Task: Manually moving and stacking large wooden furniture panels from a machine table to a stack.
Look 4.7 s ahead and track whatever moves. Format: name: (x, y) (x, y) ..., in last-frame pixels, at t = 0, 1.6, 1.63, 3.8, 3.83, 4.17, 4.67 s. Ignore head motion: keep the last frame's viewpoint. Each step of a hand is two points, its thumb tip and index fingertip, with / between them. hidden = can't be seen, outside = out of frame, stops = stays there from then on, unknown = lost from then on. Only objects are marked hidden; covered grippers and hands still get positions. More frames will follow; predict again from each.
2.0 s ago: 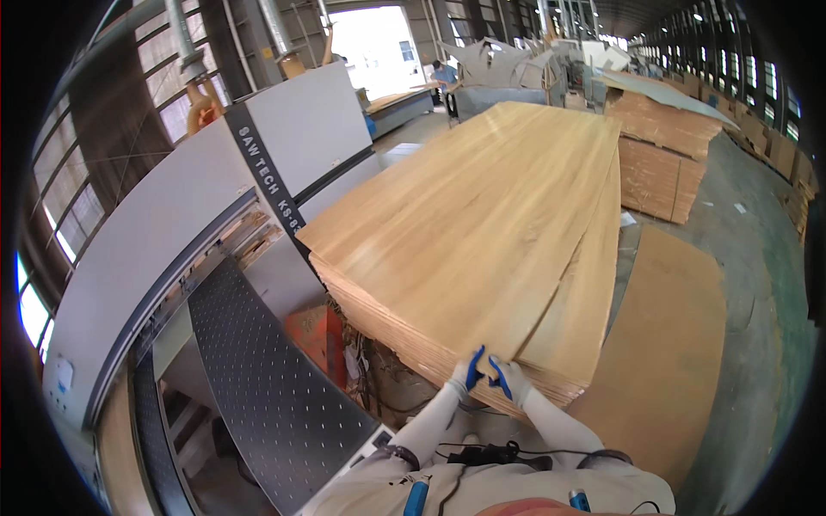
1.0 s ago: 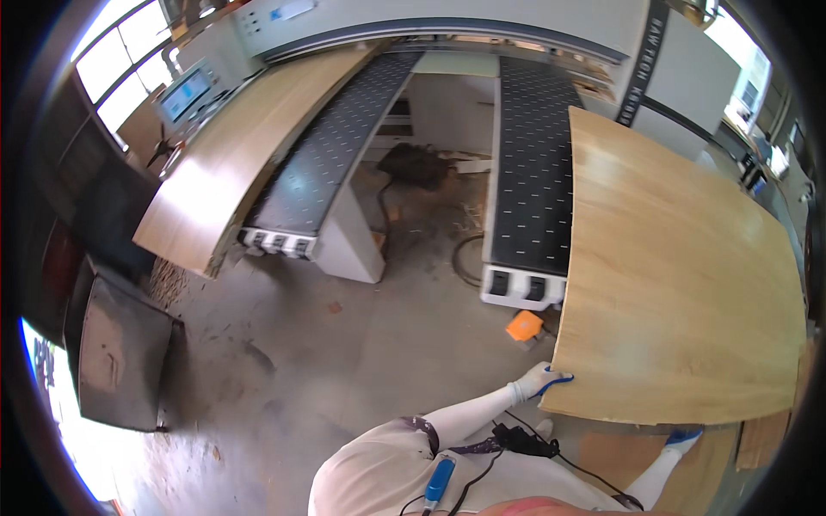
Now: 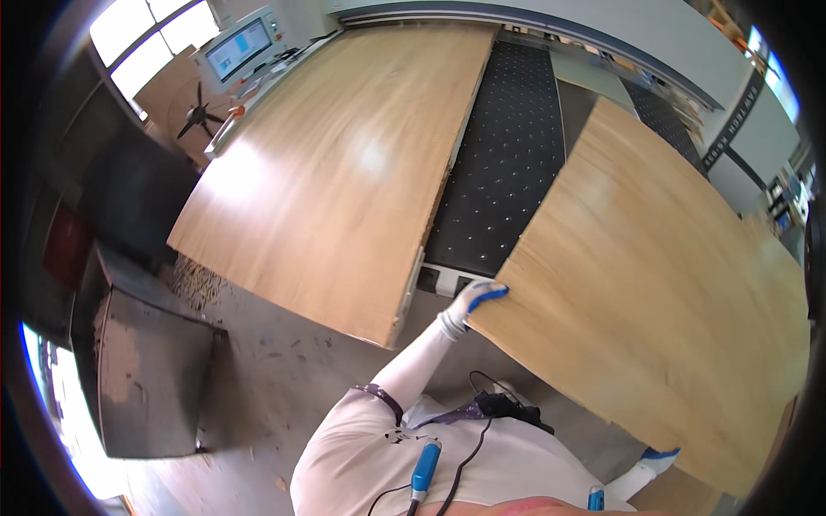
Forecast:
large light wood-grain panel: (658, 290) (685, 393) (686, 393) (685, 376) (688, 373) (662, 299) (646, 305)
left hand: (499, 290)/(508, 288) (528, 358)/(525, 334) (535, 363)/(532, 338) (592, 420)/(590, 408) (588, 409)/(589, 396) (573, 439)/(583, 433) (573, 469)/(573, 463)
right hand: (682, 444)/(679, 432) outside outside (719, 482)/(713, 484) (719, 478)/(713, 480) (695, 449)/(685, 446) (629, 486)/(615, 479)

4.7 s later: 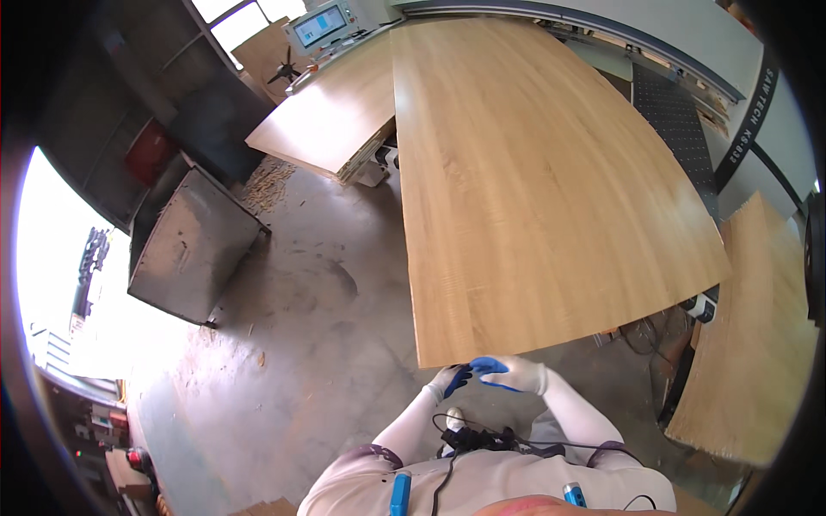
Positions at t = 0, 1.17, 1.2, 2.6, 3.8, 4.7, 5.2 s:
large light wood-grain panel: (529, 174) (513, 177) (511, 175) (416, 115) (365, 95) (360, 104) (386, 76)
left hand: (467, 369)/(472, 366) (475, 331)/(490, 308) (463, 330)/(478, 307) (345, 342)/(352, 349) (321, 224)/(316, 233) (326, 179)/(317, 187) (300, 203)/(302, 211)
right hand: (485, 370)/(478, 360) (722, 252)/(723, 259) (724, 251)/(723, 259) (492, 149)/(505, 133) (432, 95)/(440, 89) (438, 82)/(445, 77) (493, 162)/(511, 156)

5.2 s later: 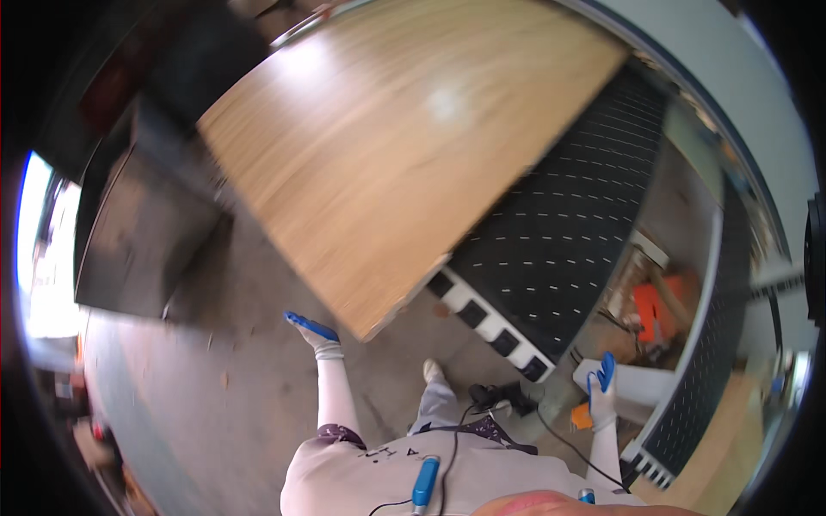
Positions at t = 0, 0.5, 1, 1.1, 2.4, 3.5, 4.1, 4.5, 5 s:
large light wood-grain panel: (723, 451) (723, 451) (723, 451) (723, 451) hidden (713, 503) (708, 507) (690, 489) (663, 467)
left hand: (287, 314)/(287, 308) (300, 294)/(313, 254) (620, 494)/(626, 485) (636, 500)/(641, 492) outside (678, 499)/(675, 499) outside/(649, 513) (620, 505)/(617, 501) (564, 480)/(560, 475)
right hand: (592, 372)/(609, 354) (673, 466)/(686, 444) outside outside outside (670, 507)/(669, 500) outside outside outside

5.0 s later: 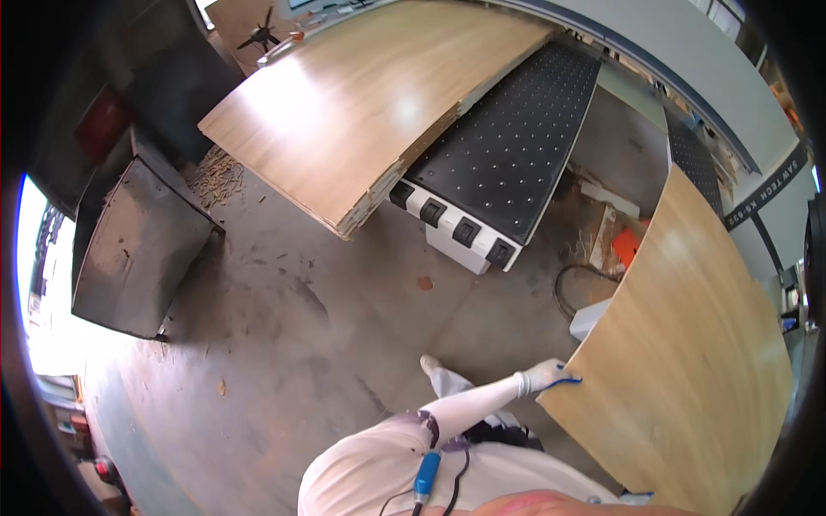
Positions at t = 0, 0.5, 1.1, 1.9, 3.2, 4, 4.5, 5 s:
large light wood-grain panel: (690, 355) (618, 295) (480, 214) (627, 426) (629, 468) (602, 428) (629, 344) (623, 381)
left hand: (579, 378)/(574, 381) (454, 242)/(457, 256) (305, 68)/(306, 74) (503, 368)/(516, 342) (488, 473)/(464, 461) (489, 439)/(491, 427) (527, 356)/(535, 346) (428, 438)/(457, 433)
right hand: (655, 485)/(653, 474) (583, 475)/(583, 459) (362, 313)/(366, 323) outside outside outside outside/(596, 510) (508, 476)/(498, 470)

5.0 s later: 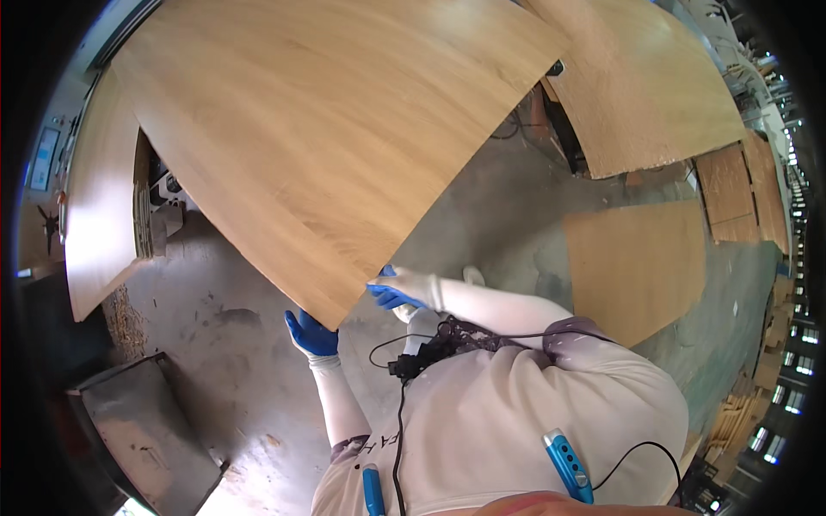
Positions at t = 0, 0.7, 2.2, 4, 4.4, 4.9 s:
large light wood-grain panel: (329, 116) (340, 77) (188, 179) (134, 184) (130, 188) (127, 177)
left hand: (287, 314)/(309, 289) (404, 232)/(410, 224) (324, 296)/(321, 282) (172, 307)/(173, 311) (145, 295)/(148, 304) (145, 274)/(144, 286)
right hand: (369, 283)/(368, 286) (551, 43)/(562, 35) (358, 267)/(358, 281) (158, 82)/(169, 66) (151, 99)/(162, 81) (155, 91)/(166, 73)

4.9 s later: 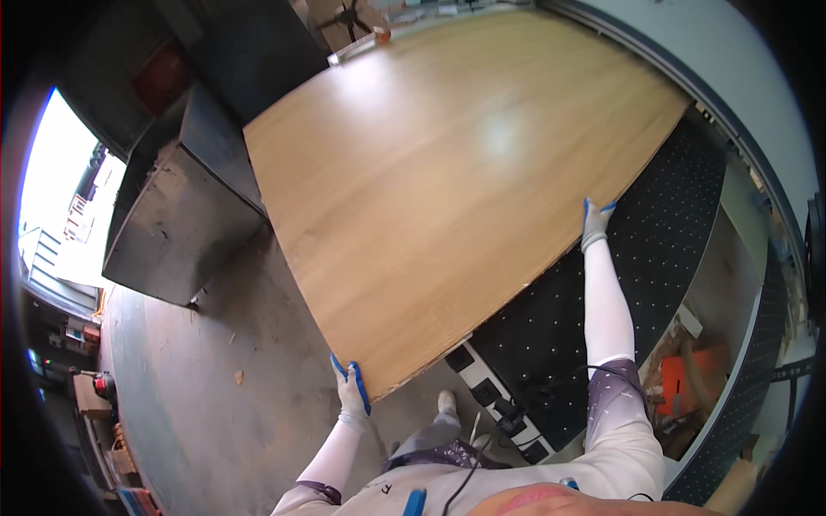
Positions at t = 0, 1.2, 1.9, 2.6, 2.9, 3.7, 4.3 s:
large light wood-grain panel: (452, 168) (471, 174) (439, 159) (409, 127) stops
orange-headed mallet: (363, 45) (363, 45) (363, 45) (363, 45) (363, 45) (369, 45) (350, 75)
left hand: (352, 364)/(335, 350) (380, 349)/(371, 339) (344, 290)/(342, 273) (219, 391)/(225, 394) (256, 366)/(261, 376) (206, 209)/(212, 213) (246, 195)/(245, 200)
right hand: (587, 197)/(610, 198) (521, 269)/(523, 266) (444, 353)/(482, 357) (361, 142)/(346, 143) (298, 125)/(290, 128) (370, 56)/(386, 61) (360, 83)/(362, 87)

